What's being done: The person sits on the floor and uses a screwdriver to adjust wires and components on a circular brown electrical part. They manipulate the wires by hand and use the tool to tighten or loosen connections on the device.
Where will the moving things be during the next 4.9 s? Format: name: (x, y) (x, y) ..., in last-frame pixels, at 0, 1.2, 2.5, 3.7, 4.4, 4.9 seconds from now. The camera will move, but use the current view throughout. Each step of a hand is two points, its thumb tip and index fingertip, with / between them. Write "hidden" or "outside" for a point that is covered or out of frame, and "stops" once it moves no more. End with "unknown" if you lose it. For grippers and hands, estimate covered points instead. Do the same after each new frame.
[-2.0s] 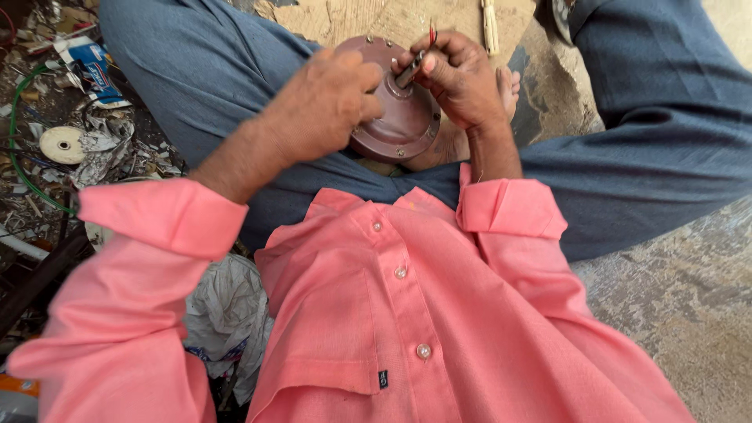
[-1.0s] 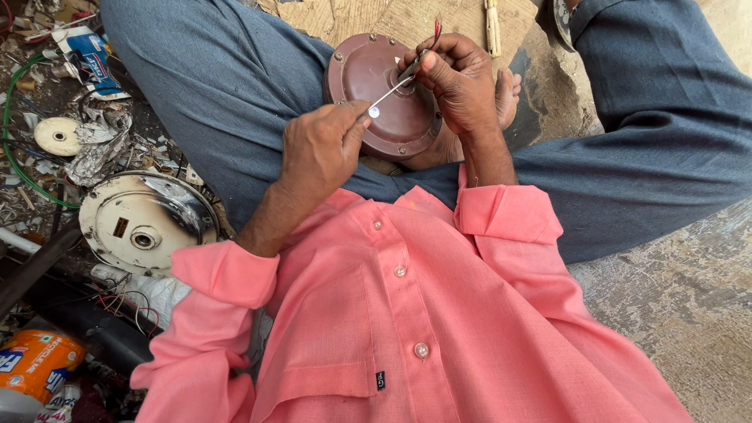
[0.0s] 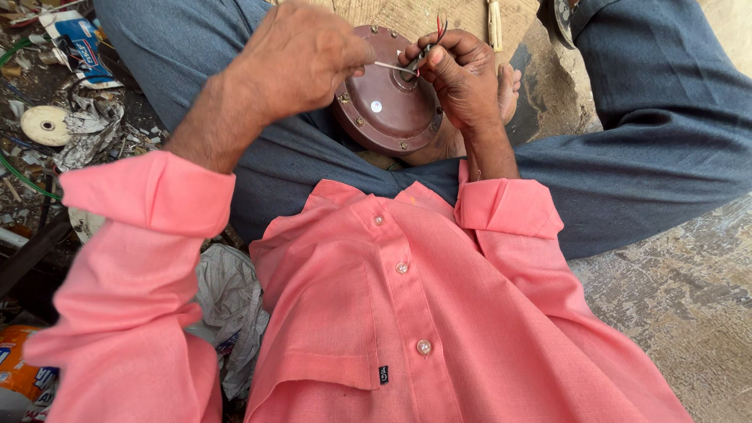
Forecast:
small blue-handled screwdriver: (374, 63) hidden (377, 87) (379, 82) (376, 94) (387, 95)
left hand: (357, 76)/(355, 67) (375, 151)/(387, 141) (372, 99)/(371, 90) (372, 93)/(369, 90) (369, 116)/(370, 96) (385, 107)/(384, 96)

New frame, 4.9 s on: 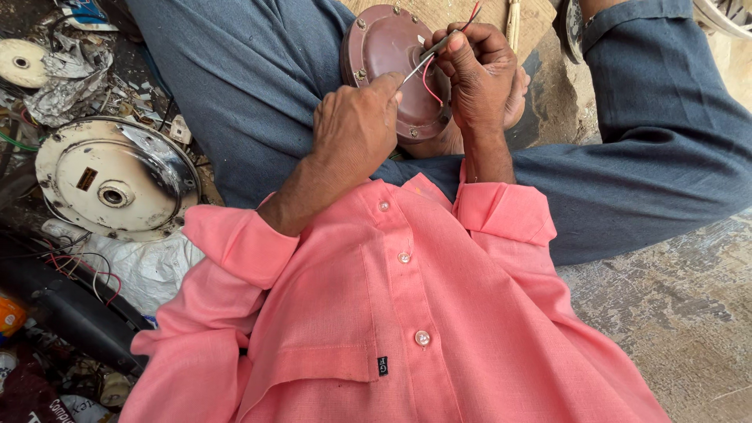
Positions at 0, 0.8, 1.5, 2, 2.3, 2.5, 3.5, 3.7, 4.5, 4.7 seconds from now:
round brown fan motor with wires: (398, 72) (404, 75) (401, 77) (399, 77) (399, 76) (400, 78) (399, 85) (398, 83) (411, 94) (409, 83)
small blue-handled screwdriver: (403, 82) (407, 55) (399, 63) (400, 84) (400, 83) (402, 75) (416, 49) (410, 46) (416, 66) (418, 72)
left hand: (400, 94)/(399, 83) (389, 68)/(387, 58) (375, 80)/(394, 57) (391, 107)/(394, 80) (393, 102)/(395, 79) (393, 91)/(395, 74) (384, 52)/(423, 39) (390, 49)/(413, 39) (384, 81)/(387, 73) (389, 89)/(386, 84)
right hand: (456, 39)/(457, 29) (458, 41)/(458, 30) (457, 42)/(457, 31) (460, 40)/(462, 31) (471, 34)/(468, 35) (467, 37)/(464, 36) (457, 44)/(474, 19) (456, 47)/(474, 19) (456, 45)/(460, 25) (453, 42)/(462, 24)

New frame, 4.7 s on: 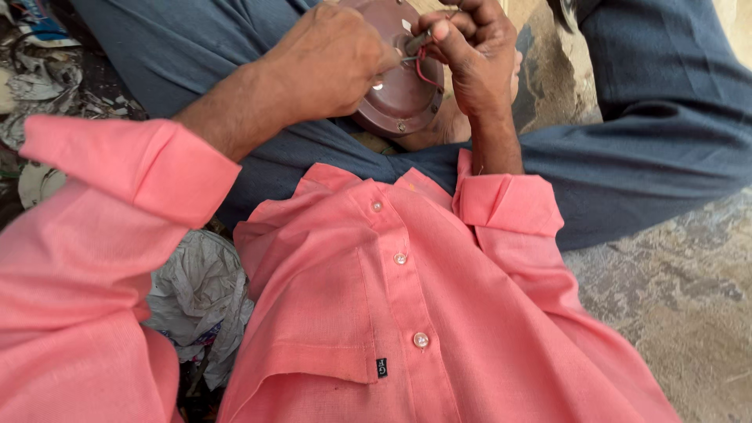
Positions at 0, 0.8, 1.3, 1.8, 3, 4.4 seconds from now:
round brown fan motor with wires: (395, 71) (383, 63) (385, 61) (390, 64) (384, 68) (383, 58)
small blue-handled screwdriver: (403, 59) (380, 78) (392, 68) (392, 38) (388, 34) hidden
left hand: (374, 80)/(370, 74) (372, 94)/(375, 71) (386, 93)/(389, 60) (365, 54)/(385, 34) (367, 49)/(383, 25) outside
right hand: (438, 24)/(447, 3) (439, 20)/(443, 8) (440, 21)/(445, 6) (443, 24)/(445, 11) (442, 27)/(439, 16) (426, 32)/(434, 18)

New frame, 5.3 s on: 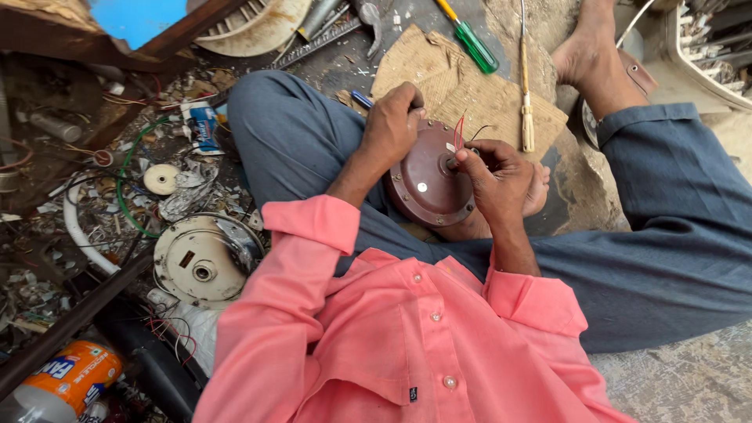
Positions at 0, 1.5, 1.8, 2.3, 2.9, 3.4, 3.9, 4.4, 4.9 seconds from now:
round brown fan motor with wires: (432, 172) (426, 136) (426, 136) (426, 136) (426, 136) (426, 136) (426, 136) (421, 139) (421, 141)
gold cylindrical capacitor with clamp: hidden hidden hidden (425, 152) (398, 147) (396, 146) (395, 147) (425, 125) (423, 126)
right hand: (462, 152)/(468, 145) (501, 113)/(503, 104) (490, 127)/(497, 106) (442, 155)/(433, 139) (423, 161)/(414, 154) (416, 165)/(411, 158) (412, 172)/(412, 150) (433, 156)/(445, 138) (435, 152)/(447, 135)

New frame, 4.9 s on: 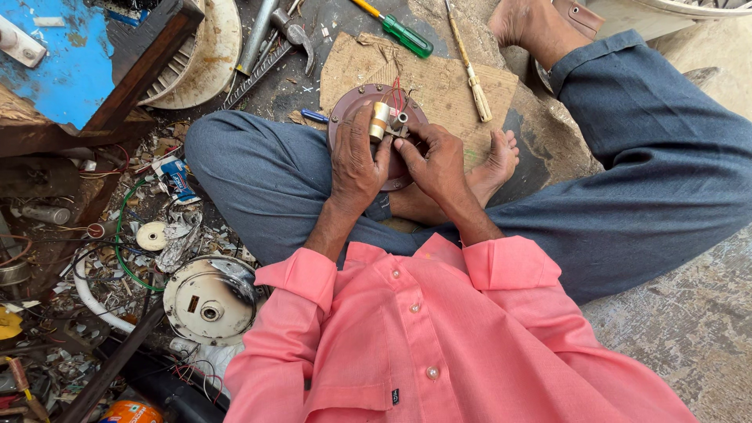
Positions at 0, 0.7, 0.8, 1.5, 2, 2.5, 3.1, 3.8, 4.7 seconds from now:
small blue-handled screwdriver: (324, 119) (324, 119) (327, 126) (346, 176) (358, 171) (360, 172) (355, 165) stops
left hand: (389, 138)/(368, 103) (312, 110)/(319, 97) (314, 108)/(320, 105) (335, 189)/(329, 179) (353, 182)/(345, 176) (358, 182)/(350, 169) (354, 168)/(333, 146) (357, 169)/(336, 145) (358, 166)/(346, 154)

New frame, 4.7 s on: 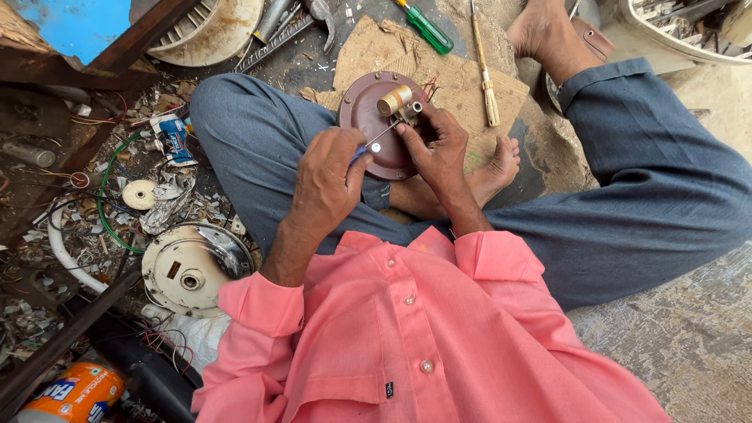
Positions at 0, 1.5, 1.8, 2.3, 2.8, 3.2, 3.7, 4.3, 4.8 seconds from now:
small blue-handled screwdriver: (367, 146) (361, 141) (357, 144) (368, 135) (368, 132) (376, 128) (326, 60) (320, 63) (320, 63)
left hand: (367, 151)/(357, 137) (360, 144)/(349, 140) (357, 146)/(354, 135) (362, 150)/(360, 129) (354, 148)/(361, 135) (356, 149)/(376, 130) (318, 86)/(324, 58) (412, 137)/(419, 116) (426, 141)/(432, 129)
right hand: (400, 128)/(415, 106) (402, 126)/(415, 105) (403, 126)/(417, 105) (403, 125)/(419, 97) (401, 125)/(416, 96) (399, 127)/(415, 98) (420, 130)/(430, 110) (441, 124)/(450, 111) (442, 128)/(444, 124)

